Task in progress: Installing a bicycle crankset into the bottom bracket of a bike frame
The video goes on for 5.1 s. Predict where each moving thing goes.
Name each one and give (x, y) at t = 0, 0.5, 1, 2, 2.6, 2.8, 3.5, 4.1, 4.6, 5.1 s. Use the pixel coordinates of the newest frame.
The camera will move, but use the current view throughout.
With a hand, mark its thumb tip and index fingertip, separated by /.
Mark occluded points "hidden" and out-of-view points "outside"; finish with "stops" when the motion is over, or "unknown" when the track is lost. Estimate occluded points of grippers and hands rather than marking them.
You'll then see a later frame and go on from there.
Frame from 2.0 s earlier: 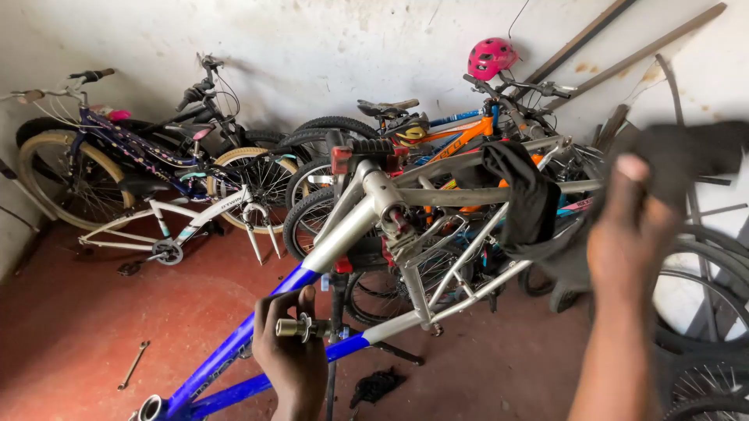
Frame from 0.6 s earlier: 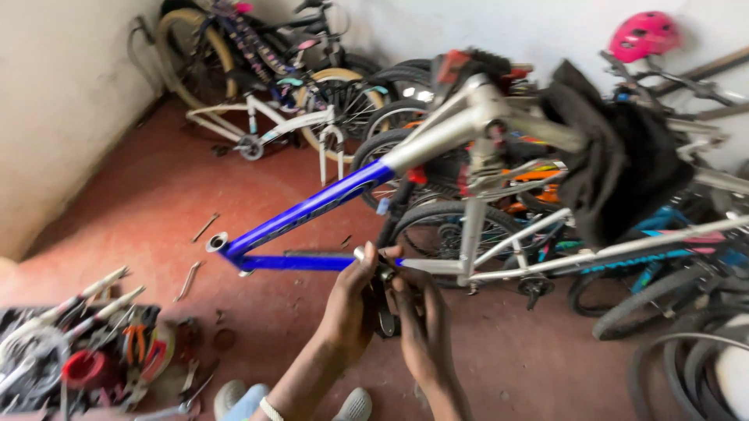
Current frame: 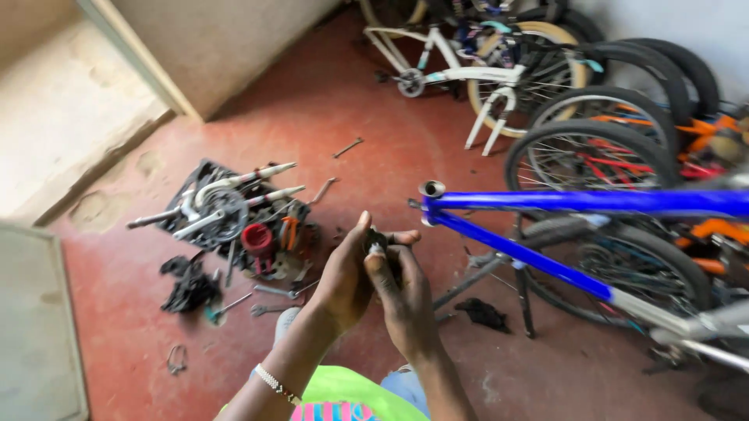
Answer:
metal socket tool with flat handle: (377, 246) (248, 229) (262, 187) (269, 168) (545, 314) (655, 386) outside outside outside outside
crankset with black chainrings and silver arm: (219, 215) (219, 215) (219, 215) (219, 194) (447, 295) (545, 337) outside outside outside outside
left hand: (366, 214)/(413, 237) (184, 225)/(216, 230) (166, 209)/(195, 223) (182, 182)/(191, 179) (413, 275)/(421, 249) (512, 314)/(525, 280) outside/(748, 274) outside outside outside
right hand: (375, 254)/(371, 247) (238, 236)/(230, 237) (256, 196)/(253, 196) (254, 175)/(253, 171) (508, 287)/(515, 282) (618, 343)/(635, 337) outside outside outside outside

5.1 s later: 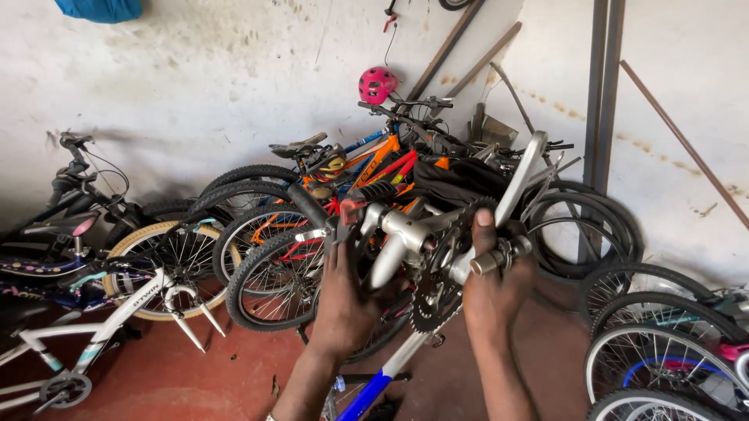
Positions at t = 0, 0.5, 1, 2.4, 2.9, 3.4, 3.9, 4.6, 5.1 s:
metal socket tool with flat handle: (501, 256) (472, 242) (451, 246) (482, 231) (480, 233) (503, 300) (521, 295) (520, 286) (522, 282)
crankset with black chainrings and silver arm: (451, 263) (408, 237) (397, 230) (426, 243) (430, 252) (446, 255) (465, 253) (474, 257) (475, 259)
plain silver crank arm: (365, 228) (364, 229) (364, 230) (361, 225) (361, 226) (364, 243) stops
left hand: (407, 286)/(356, 225) (391, 289)/(357, 227) (369, 292)/(354, 224) (363, 230)/(358, 256) (361, 249)/(352, 261) (353, 285)/(367, 301) (427, 288)/(390, 278) (469, 283)/(421, 281) (471, 282)/(429, 285)
right hand: (487, 219)/(481, 238) (459, 205)/(452, 222) (455, 206)/(452, 213) (468, 202)/(479, 205) (472, 201)/(481, 209) (464, 297)/(471, 294) (498, 279)/(469, 278) (486, 271)/(481, 261) (482, 268)/(488, 253)

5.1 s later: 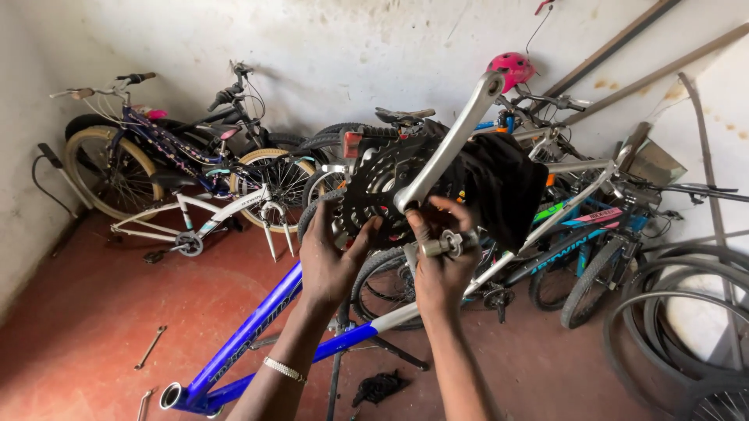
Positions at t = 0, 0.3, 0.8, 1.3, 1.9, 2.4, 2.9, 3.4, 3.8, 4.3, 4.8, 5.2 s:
metal socket tool with flat handle: (449, 244) (436, 249) (404, 253) (409, 246) (420, 238) (399, 243) (397, 241) (441, 224) (423, 218) (449, 241) (440, 242) (450, 257)
left hand: (386, 217)/(356, 209) (381, 216)/(351, 209) (375, 214)/(349, 206) (372, 215)/(344, 202) (373, 215)/(343, 209) (374, 214)/(345, 209) (373, 217)/(344, 211) (373, 217)/(345, 211) (377, 218)/(345, 211) (355, 217)/(340, 220) (415, 242)/(422, 243) (429, 247)/(441, 238)
right hand: (411, 213)/(426, 203) (412, 212)/(423, 209) (401, 206)/(412, 193) (402, 205)/(415, 204) (423, 196)/(399, 225) (408, 202)/(412, 213) (408, 202)/(409, 213) (411, 229)/(418, 232) (404, 226)/(417, 206) (432, 252)/(440, 213) (427, 258)/(450, 226) (425, 268)/(457, 246)

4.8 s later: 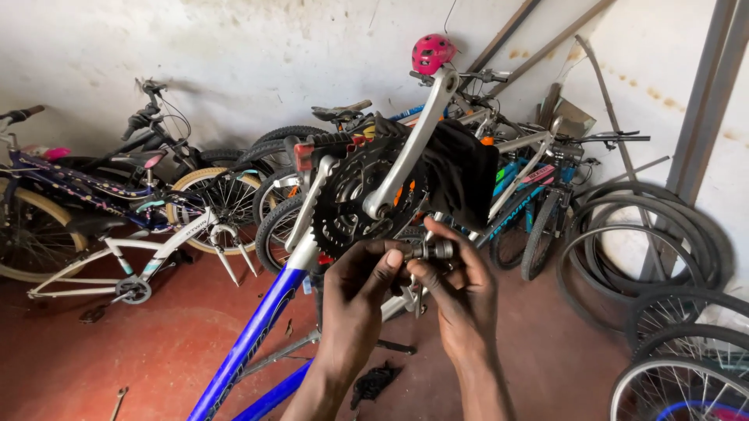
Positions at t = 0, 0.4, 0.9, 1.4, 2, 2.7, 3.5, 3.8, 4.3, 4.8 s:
metal socket tool with flat handle: (424, 249) (437, 262) (406, 254) (399, 258) (401, 266) (401, 260) (406, 271) (404, 266) (397, 266) (403, 271)
left hand: (401, 256)/(406, 254) (418, 259)/(425, 246) (382, 248)/(392, 244) (376, 252)/(388, 247) (376, 257)/(385, 251) (381, 258)/(386, 251) (384, 261)/(389, 257) (382, 257)/(388, 250) (383, 256)/(390, 250) (385, 261)/(398, 257)
right hand: (414, 267)/(428, 229) (414, 277)/(440, 248) (412, 265)/(421, 248) (420, 263)/(417, 259) (423, 270)/(407, 278) (418, 270)/(412, 277) (445, 257)/(415, 313) (442, 251)/(419, 307) (419, 261)/(415, 277) (439, 253)/(413, 308)

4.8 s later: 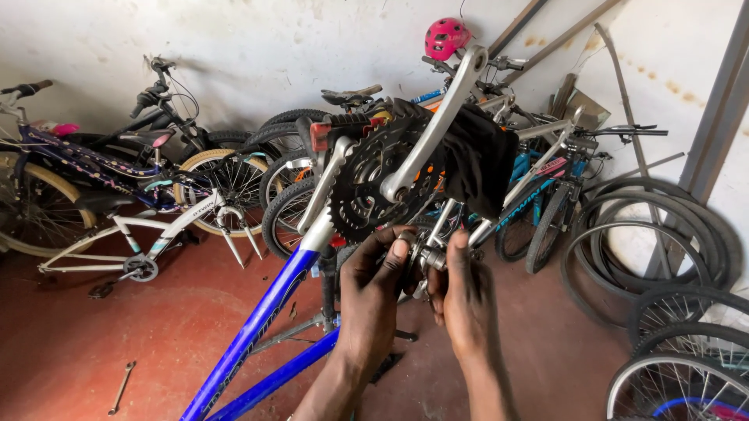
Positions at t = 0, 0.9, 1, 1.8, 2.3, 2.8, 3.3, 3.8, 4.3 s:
metal socket tool with flat handle: (423, 254) (411, 243) (413, 241) (430, 226) (420, 213) (424, 213) (419, 216) (408, 208) (388, 208)
plain silver crank arm: (323, 185) (323, 185) (323, 185) (323, 185) (323, 185) (323, 185) (323, 185) (323, 185) (300, 176)
left hand: (406, 242)/(418, 239) (397, 235)/(405, 230) (397, 235)/(407, 231) (392, 242)/(395, 215) (321, 241)/(310, 242) (337, 253)/(313, 238) (332, 253)/(312, 244) (350, 264)/(345, 271) (325, 248)/(287, 196)
right hand: (461, 237)/(430, 292) (423, 245)/(426, 273) (427, 240)/(428, 276) (429, 249)/(430, 228) (437, 214)/(426, 203) (439, 210)/(429, 201) (412, 233)/(388, 243) (397, 227)/(418, 215) (373, 213)/(405, 197)

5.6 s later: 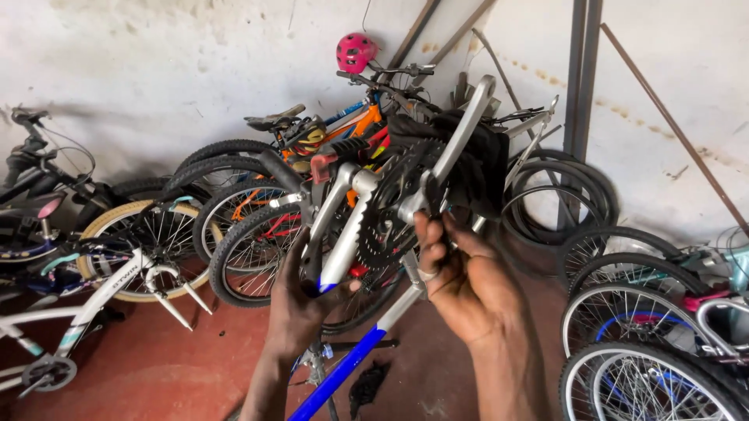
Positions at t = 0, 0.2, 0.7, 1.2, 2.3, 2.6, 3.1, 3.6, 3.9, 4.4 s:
metal socket tool with flat handle: (426, 205) (433, 221) (449, 225) (448, 227) (451, 223) (446, 225) (448, 223) (442, 227) (434, 216) (441, 222)
right hand: (444, 223)/(429, 218) (445, 215)/(438, 221) (432, 263)/(453, 203) (425, 245)/(450, 214) (436, 234)/(449, 203) (463, 203)/(437, 226) (453, 195)/(441, 271) (453, 211)/(442, 242) (446, 210)/(430, 264) (454, 191)/(435, 231)

